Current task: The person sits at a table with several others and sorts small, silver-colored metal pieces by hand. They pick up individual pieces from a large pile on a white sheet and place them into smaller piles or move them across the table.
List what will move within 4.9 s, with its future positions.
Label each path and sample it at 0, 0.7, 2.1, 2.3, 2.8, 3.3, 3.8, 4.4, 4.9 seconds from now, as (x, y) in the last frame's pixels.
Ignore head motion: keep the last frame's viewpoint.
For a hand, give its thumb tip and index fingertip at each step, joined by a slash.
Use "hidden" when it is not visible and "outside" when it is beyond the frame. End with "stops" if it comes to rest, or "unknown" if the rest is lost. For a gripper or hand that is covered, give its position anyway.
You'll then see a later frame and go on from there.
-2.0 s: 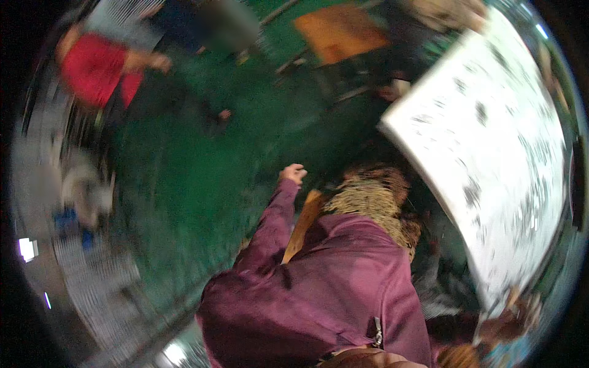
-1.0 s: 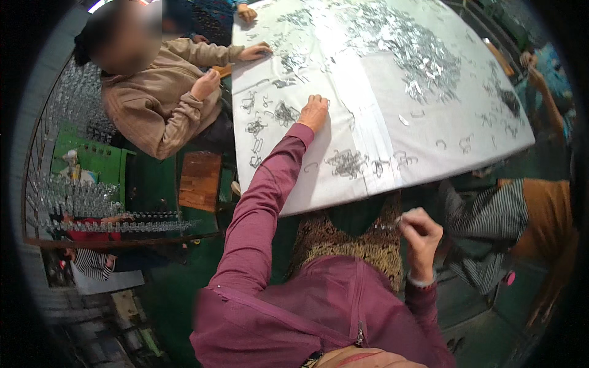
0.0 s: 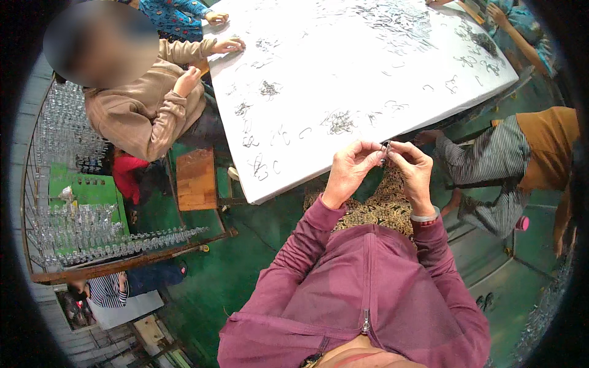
chain of linked wire hooks and silver plates: (384, 155) (382, 146) (403, 145) (404, 147) (411, 150) (409, 156) (410, 142) (413, 160) (413, 153)
C-shaped wire hook: (398, 66) (398, 66) (398, 66) (398, 66) (398, 66) (398, 66) (398, 66) (409, 95) (408, 150)
left hand: (379, 154)/(380, 149) (377, 154)/(376, 149) (395, 154)/(394, 150) (397, 159)/(398, 154) (403, 162)/(404, 157) (399, 166)/(401, 160) (391, 82)/(390, 78) (406, 101)/(404, 99) (411, 165)/(407, 155)
right hand: (391, 153)/(390, 143) (408, 127)/(406, 117) (413, 137)/(412, 127) (412, 143)/(410, 134) (418, 144)/(417, 137) (415, 154)/(414, 147) (418, 146)/(418, 141) (430, 154)/(429, 147) (423, 153)/(421, 142)

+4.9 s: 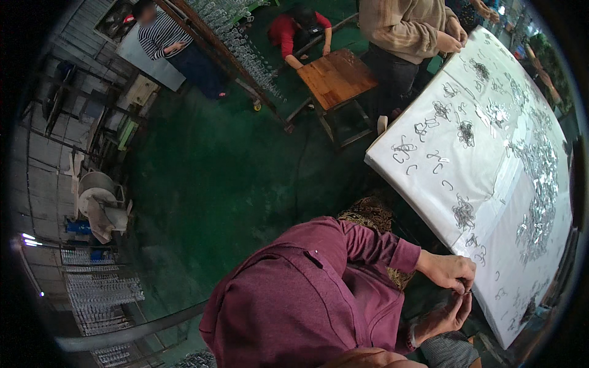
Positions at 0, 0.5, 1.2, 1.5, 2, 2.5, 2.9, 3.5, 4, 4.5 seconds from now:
chain of linked wire hooks and silver plates: (463, 291) (466, 289) (454, 275) (459, 271) (466, 262) (466, 268) (457, 267) (456, 263) (455, 272) (445, 265)
flat silver metal plate: hidden hidden hidden (508, 246) (475, 265) (472, 268) (460, 266) hidden hidden hidden
left hand: (458, 295)/(463, 289) (461, 287)/(465, 285) (445, 277)/(449, 275) (449, 277)/(453, 273) (459, 266)/(462, 260) (456, 266)/(458, 262) (451, 268)/(452, 263) (455, 235)/(463, 225) (458, 134)/(458, 134) (470, 131)/(469, 130)
right hand: (462, 298)/(468, 292) (462, 294)/(472, 289) (510, 240)/(511, 241) (509, 243)/(513, 237) (477, 268)/(486, 257) (471, 269)/(480, 262) (458, 272)/(467, 268) (459, 274)/(468, 272) (462, 282)/(469, 277) (465, 279)/(471, 274)

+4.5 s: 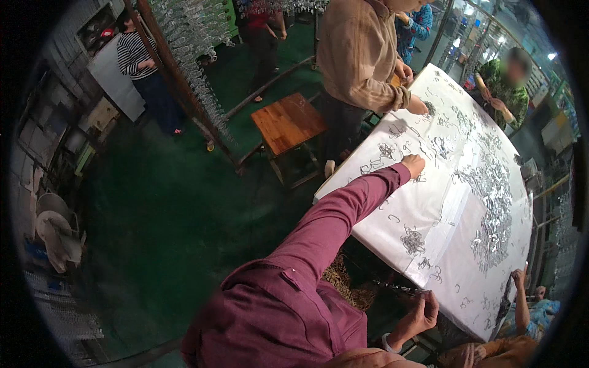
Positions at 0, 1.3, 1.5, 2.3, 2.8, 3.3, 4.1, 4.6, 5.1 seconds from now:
chain of linked wire hooks and silver plates: (401, 288) (416, 289) (414, 292) (408, 288) (401, 287) (416, 286) (411, 282) (404, 291) (418, 283)
C-shaped wire hook: (422, 158) (419, 285) (417, 289) hidden hidden hidden hidden hidden hidden
flat silver metal plate: hidden hidden hidden hidden (472, 255) (422, 284) hidden hidden hidden
C-shaped wire hook: hidden hidden hidden hidden hidden hidden (392, 164) (425, 280) (421, 280)
left hand: (416, 167)/(416, 166) (410, 291)/(412, 287) (410, 289)/(412, 287) (404, 284)/(409, 285) (397, 288)/(403, 287) (411, 287)/(412, 283) (392, 171)/(390, 169) (424, 273)/(426, 272) (416, 280)/(417, 278)
right hand: (424, 296)/(428, 291) (410, 295)/(415, 292) (411, 296)/(415, 294) (473, 269)/(477, 262) (470, 261)/(475, 254) (422, 288)/(438, 276) (417, 289)/(423, 284) (419, 293)/(423, 288) (418, 289)/(426, 282)

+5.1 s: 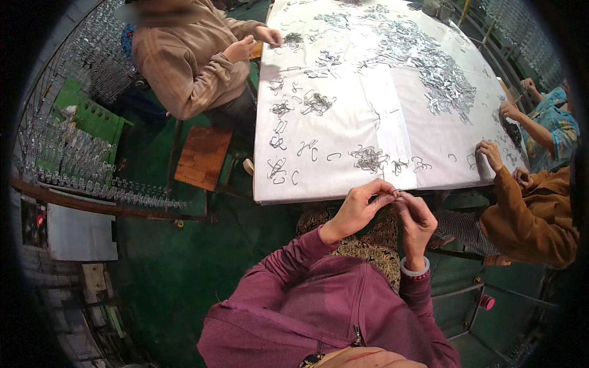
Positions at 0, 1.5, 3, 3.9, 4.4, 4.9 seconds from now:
chain of linked wire hooks and silver plates: (397, 198) (400, 191) (398, 201) (390, 208) (392, 215) (393, 217)
left hand: (390, 198)/(391, 195) (393, 195)/(392, 190) (393, 206)/(394, 199) (384, 208)/(386, 205) (384, 215)/(388, 211) (386, 216)/(390, 212)
right hand: (403, 201)/(405, 190) (408, 186)/(411, 177) (399, 205)/(400, 197) (432, 113)/(430, 111) (426, 122)/(423, 121) (426, 125)/(422, 119)

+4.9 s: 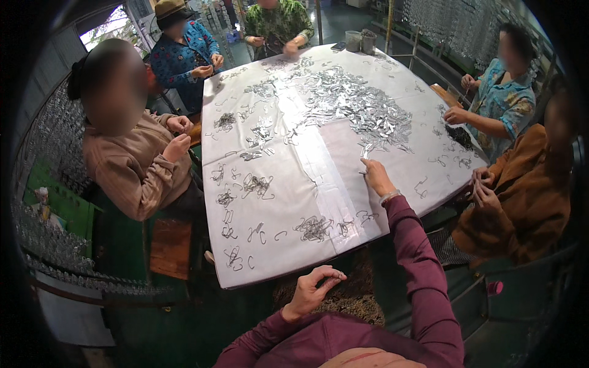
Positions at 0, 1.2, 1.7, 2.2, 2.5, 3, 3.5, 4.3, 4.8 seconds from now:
chain of linked wire hooks and silver plates: (343, 279) (352, 261) (341, 261) (343, 268) (352, 262) (352, 265) (345, 275) (351, 276) (354, 277)
flat silver metal plate: (364, 160) (356, 255) hidden hidden hidden hidden hidden hidden hidden
C-shaped wire hook: hidden hidden (279, 199) (298, 206) (351, 258) hidden hidden hidden hidden
left hand: (337, 280)/(340, 276) (350, 269)/(347, 263) (284, 204)/(283, 197) (296, 209)/(296, 207) (347, 265)/(349, 261) (344, 265)/(349, 261) (340, 273)/(343, 269) (344, 277)/(348, 273) (348, 280)/(351, 275)
right hand: (367, 172)/(362, 168) (363, 259)/(362, 246) (362, 252)/(361, 244) (365, 256)/(363, 249) (358, 260)/(357, 254) (382, 304)/(374, 292) (376, 367)/(370, 365) (369, 177)/(370, 173) (368, 173)/(365, 170)

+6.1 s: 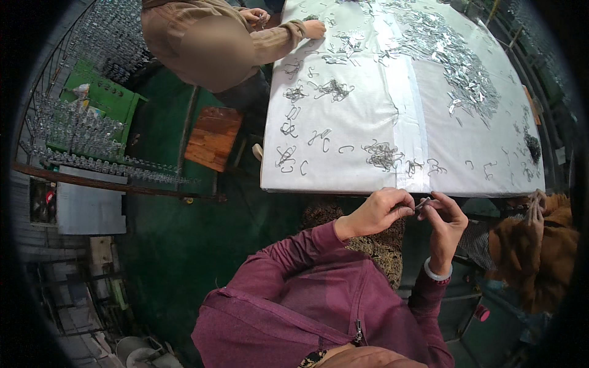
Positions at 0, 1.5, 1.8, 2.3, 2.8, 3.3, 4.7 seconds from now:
flat silver metal plate: hidden hidden hidden (462, 118) (440, 167) (429, 196) hidden
left hand: (410, 213)/(409, 207) (411, 205)/(414, 199) (407, 197)/(411, 193) (405, 208)/(409, 206) (418, 210)/(420, 206) (417, 204)/(416, 197) (356, 110)/(352, 107)
right hand: (427, 207)/(432, 193) (418, 210)/(420, 200) (438, 199)/(441, 188) (456, 125)/(458, 122) (445, 166)/(445, 155) (433, 200)/(438, 189) (420, 216)/(422, 209)

